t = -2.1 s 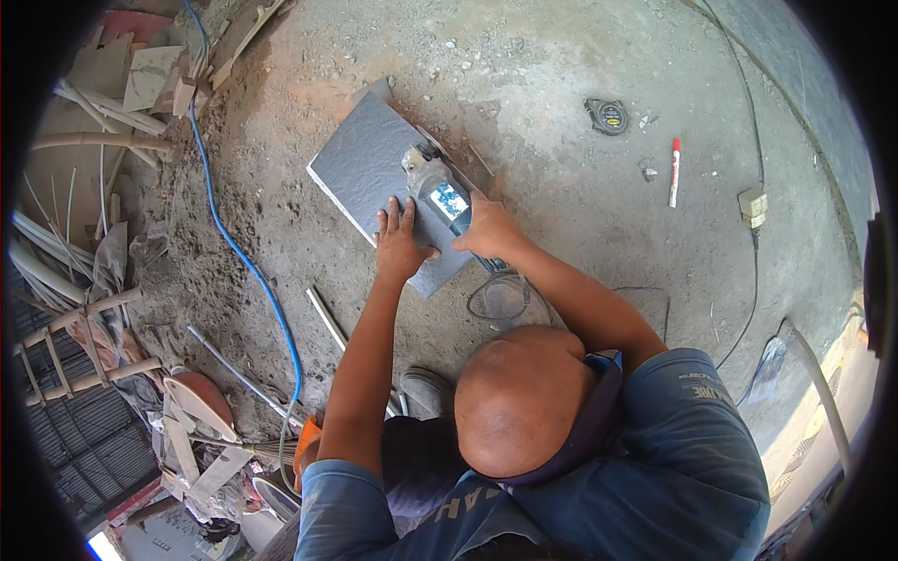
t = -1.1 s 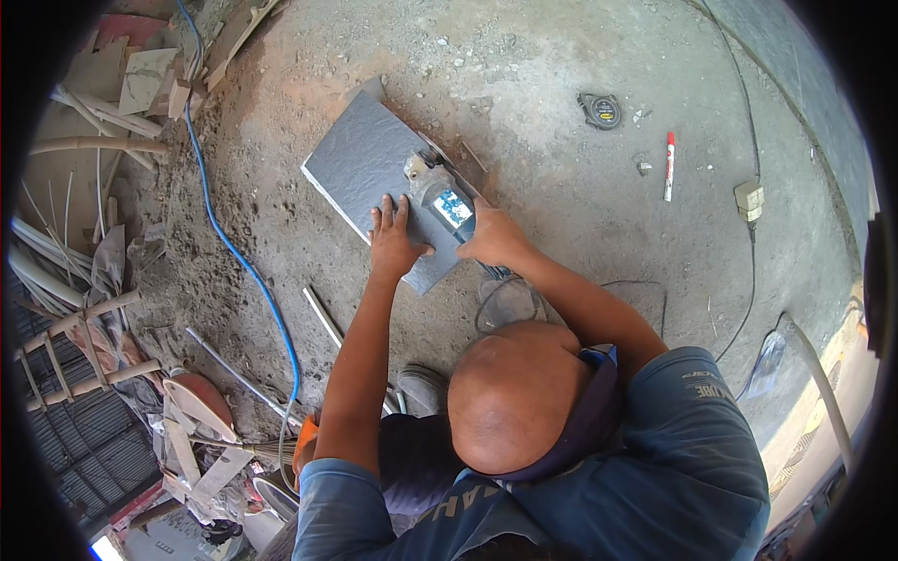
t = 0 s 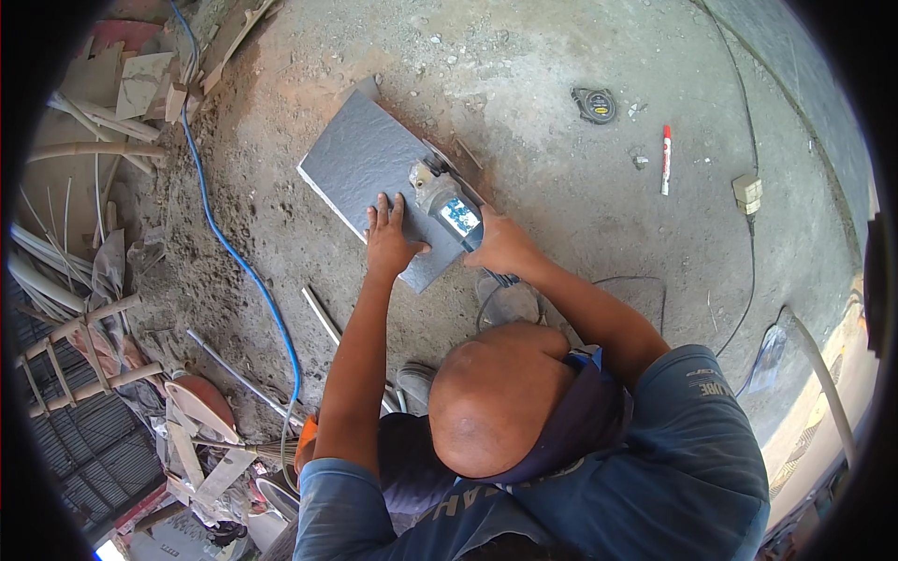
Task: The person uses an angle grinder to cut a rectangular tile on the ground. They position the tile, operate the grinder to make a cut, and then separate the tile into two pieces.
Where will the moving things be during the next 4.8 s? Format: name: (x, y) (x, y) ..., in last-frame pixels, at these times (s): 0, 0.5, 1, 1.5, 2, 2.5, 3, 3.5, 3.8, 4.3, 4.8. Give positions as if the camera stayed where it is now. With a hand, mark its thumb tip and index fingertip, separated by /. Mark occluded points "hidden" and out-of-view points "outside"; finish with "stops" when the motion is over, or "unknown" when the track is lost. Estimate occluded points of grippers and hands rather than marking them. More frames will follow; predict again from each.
blue angle grinder: (457, 215) (462, 219) (467, 223) (469, 226) (474, 231) (479, 236) (483, 240) (486, 244) (488, 247) (491, 252) (504, 260)

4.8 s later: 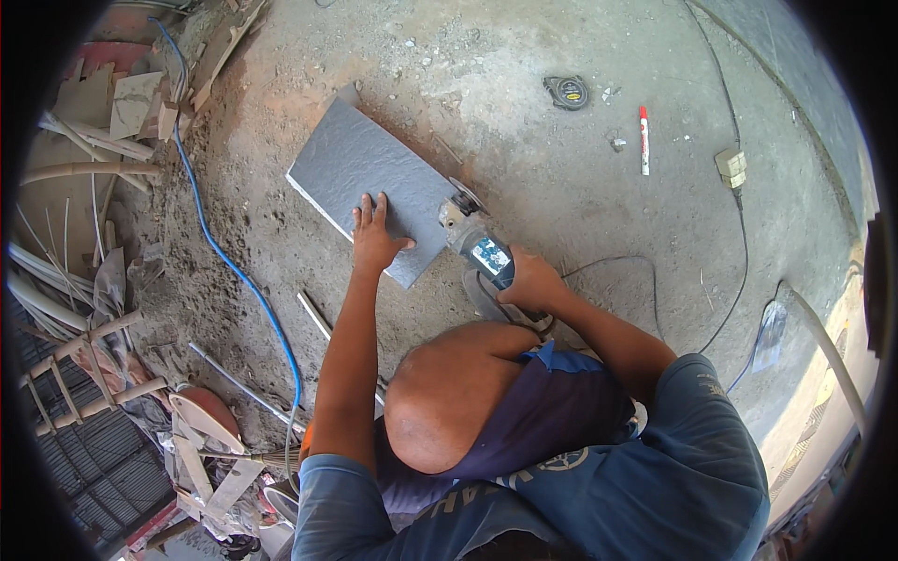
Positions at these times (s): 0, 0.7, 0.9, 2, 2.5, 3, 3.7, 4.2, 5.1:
gray rectangular tile: (376, 182) (360, 194) (351, 179) (309, 147) (306, 156) (362, 195) stops
blue angle grinder: (487, 251) (548, 216) (558, 212) (544, 205) (548, 206) (557, 175) (449, 122) (403, 154) (384, 126)
left hand: (409, 246)/(381, 193) (451, 226)/(461, 192) (426, 208)/(441, 162) (326, 177)/(324, 149) (335, 184)/(344, 134) (462, 224)/(473, 205) (536, 221)/(505, 171) (458, 209)/(433, 153) (408, 137)/(422, 107)
right hand: (501, 296)/(512, 259) (548, 271)/(567, 237) (556, 267)/(575, 234) (544, 263)/(562, 227) (549, 264)/(566, 227) (563, 235)/(575, 201) (473, 184)/(475, 134) (444, 210)/(439, 155) (449, 201)/(445, 128)

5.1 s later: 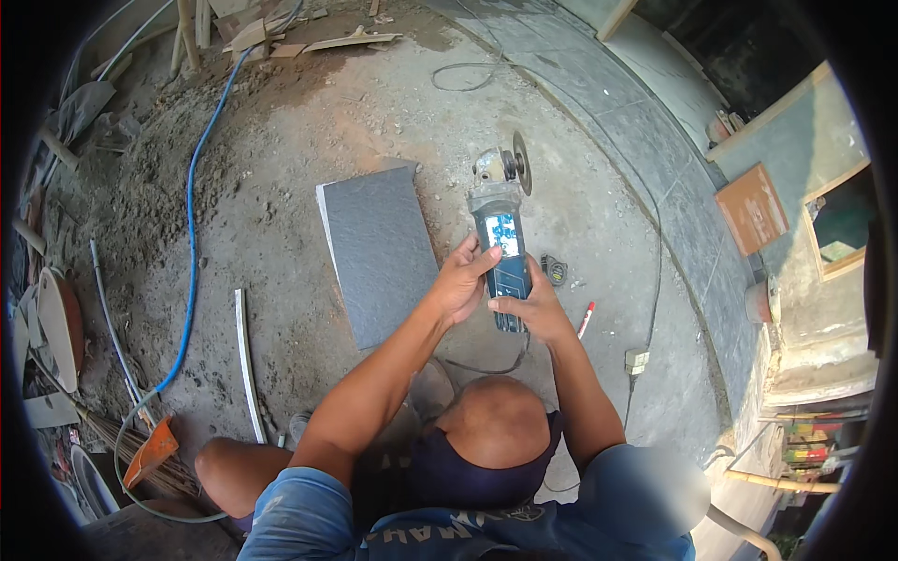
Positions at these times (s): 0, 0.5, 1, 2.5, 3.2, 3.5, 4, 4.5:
gray rectangular tile: (380, 252) (384, 257) (381, 257) (382, 250) (385, 248) (385, 251) (382, 235) (366, 227)
blue angle grinder: (501, 231) (594, 217) (591, 226) (586, 236) stops
left hand: (499, 247)/(506, 233) (369, 294)/(326, 288) (371, 312)/(342, 321) (389, 326)/(371, 342) (379, 324)/(358, 311) (382, 335)/(369, 326) (369, 276)/(359, 277) (323, 252)/(321, 261)
right hand: (490, 302)/(505, 255) (599, 260)/(613, 229) (581, 263)/(604, 245) (440, 295)/(455, 282) (441, 294)/(460, 276) (444, 296)/(461, 276) (457, 253)/(476, 243) (446, 229)/(455, 224)

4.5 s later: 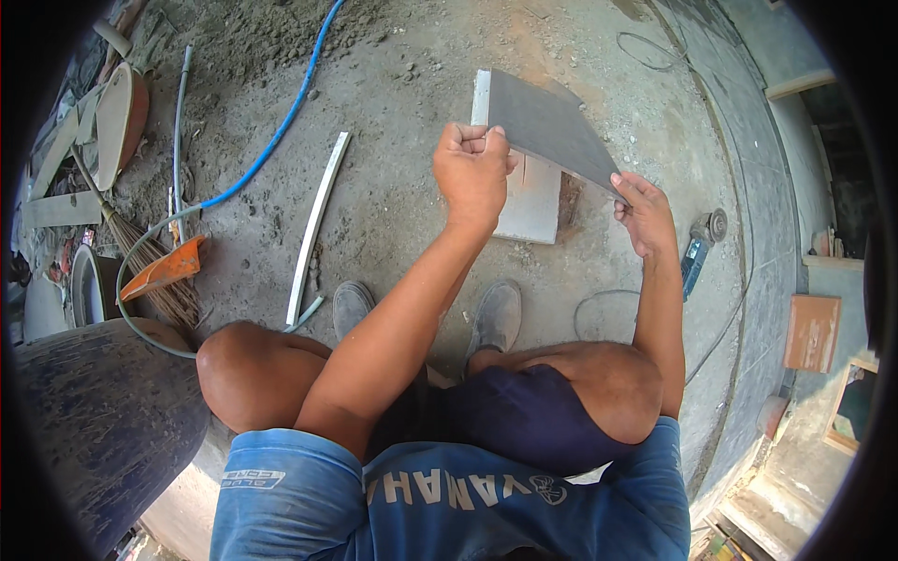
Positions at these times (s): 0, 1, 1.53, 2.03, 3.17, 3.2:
gray rectangular tile: (547, 129) (541, 130) (518, 182) (504, 168) (533, 155) (533, 155)
black tape measure: (654, 268) (654, 268) (654, 268) (654, 268) (557, 228) (549, 227)
left hand: (499, 128)/(490, 135) (470, 135)/(460, 143) (449, 258)/(445, 260) (450, 242)/(441, 247) (533, 214)/(526, 207) (545, 220)/(540, 213)
right hand: (613, 175)/(614, 175) (619, 169)/(606, 172) (533, 269)/(559, 246) (534, 250)/(558, 230) (554, 241)/(569, 206) (535, 246)/(548, 206)

